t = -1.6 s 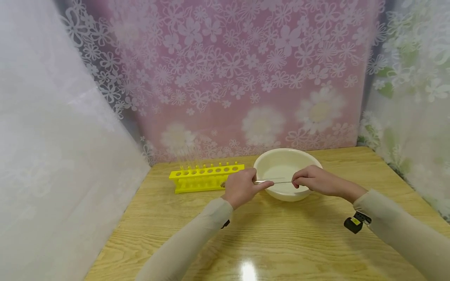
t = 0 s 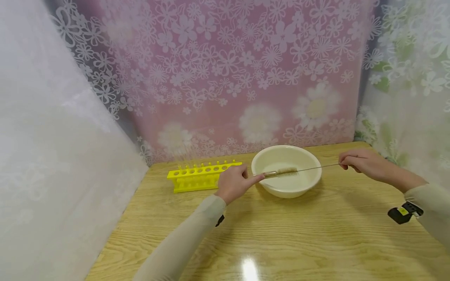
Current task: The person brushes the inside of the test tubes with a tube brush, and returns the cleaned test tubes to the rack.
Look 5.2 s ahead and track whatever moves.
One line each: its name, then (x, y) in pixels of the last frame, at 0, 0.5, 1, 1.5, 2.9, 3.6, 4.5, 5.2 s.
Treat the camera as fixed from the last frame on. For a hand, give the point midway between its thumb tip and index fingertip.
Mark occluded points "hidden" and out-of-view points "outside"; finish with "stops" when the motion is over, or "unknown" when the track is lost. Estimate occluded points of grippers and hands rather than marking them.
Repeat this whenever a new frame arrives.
wire tube brush: (304, 169) (322, 158) (320, 160) (321, 162) (319, 168) stops
clear glass test tube: (247, 177) (239, 176) (243, 173) (244, 171) (249, 169) (246, 168) (226, 151) (223, 145)
left hand: (259, 179) (253, 178) (257, 176) (261, 174) (263, 173) (262, 171) (244, 146) (235, 141)
right hand: (344, 163) (369, 152) (365, 154) (366, 156) (361, 158) stops

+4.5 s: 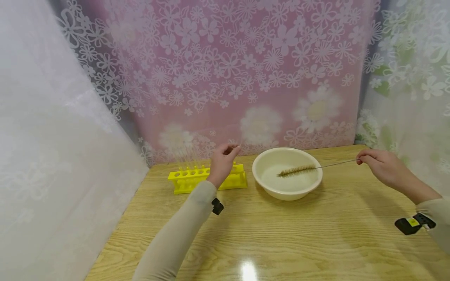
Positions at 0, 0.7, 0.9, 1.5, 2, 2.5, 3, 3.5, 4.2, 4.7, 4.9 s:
wire tube brush: (319, 167) (319, 169) (319, 170) (318, 170) (316, 170) (314, 175) (314, 177) (311, 176) (307, 171) (307, 168) (307, 167)
clear glass test tube: (228, 152) (224, 147) (226, 148) (231, 159) stops
left hand: (245, 147) (236, 142) (237, 145) (241, 156) (241, 160) (241, 161) (237, 163) (218, 164) (204, 164) stops
right hand: (360, 157) (361, 158) (360, 158) (359, 158) (356, 157) (348, 162) (346, 165) (343, 165) (340, 162) (342, 160) (343, 159)

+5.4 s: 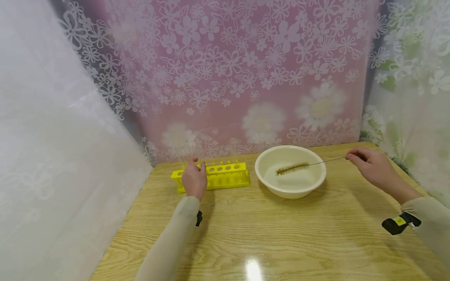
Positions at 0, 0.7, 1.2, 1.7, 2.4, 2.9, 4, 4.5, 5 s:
wire tube brush: (312, 164) (313, 161) (314, 159) (314, 157) (317, 156) (318, 152) (317, 154) (317, 156) (316, 159)
clear glass test tube: (197, 162) (195, 156) (193, 151) (203, 149) (232, 162) (241, 168) (248, 173) stops
left hand: (206, 160) (206, 155) (204, 151) (215, 146) (244, 157) (256, 168) (264, 171) stops
right hand: (350, 156) (352, 153) (354, 151) (353, 149) (357, 147) (360, 143) (360, 144) (359, 147) (359, 148)

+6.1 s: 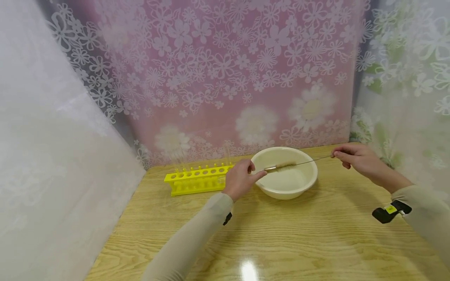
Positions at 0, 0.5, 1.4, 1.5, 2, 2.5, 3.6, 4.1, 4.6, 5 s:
wire tube brush: (299, 164) (288, 168) (272, 171) (270, 172) (260, 175) (255, 175) (259, 178) (257, 177) stops
left hand: (264, 172) (266, 174) (267, 174) (266, 175) (269, 176) stops
right hand: (337, 153) (325, 157) (307, 161) (306, 161) (296, 167) (289, 171) (300, 175) (299, 177) (297, 172) (295, 172)

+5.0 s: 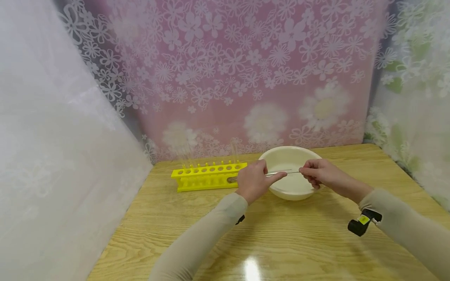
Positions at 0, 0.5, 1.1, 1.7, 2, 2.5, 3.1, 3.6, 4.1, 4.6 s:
right hand: (306, 173) (304, 175) (306, 176) (303, 173) (304, 173) (306, 181) (307, 176) (306, 175) (299, 176) (303, 184)

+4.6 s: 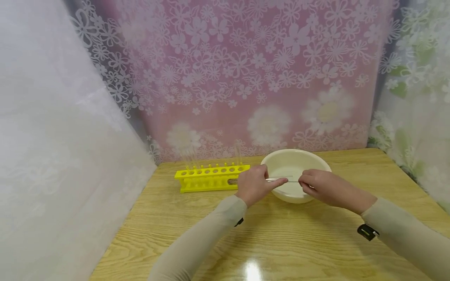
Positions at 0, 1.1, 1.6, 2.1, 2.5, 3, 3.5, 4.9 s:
wire tube brush: (265, 181) (269, 181) (274, 181) (284, 179) (292, 178) (307, 174) (309, 174) (271, 180)
right hand: (306, 186) (314, 185) (319, 186) (327, 184) (334, 181) (348, 175) (351, 174) (311, 179)

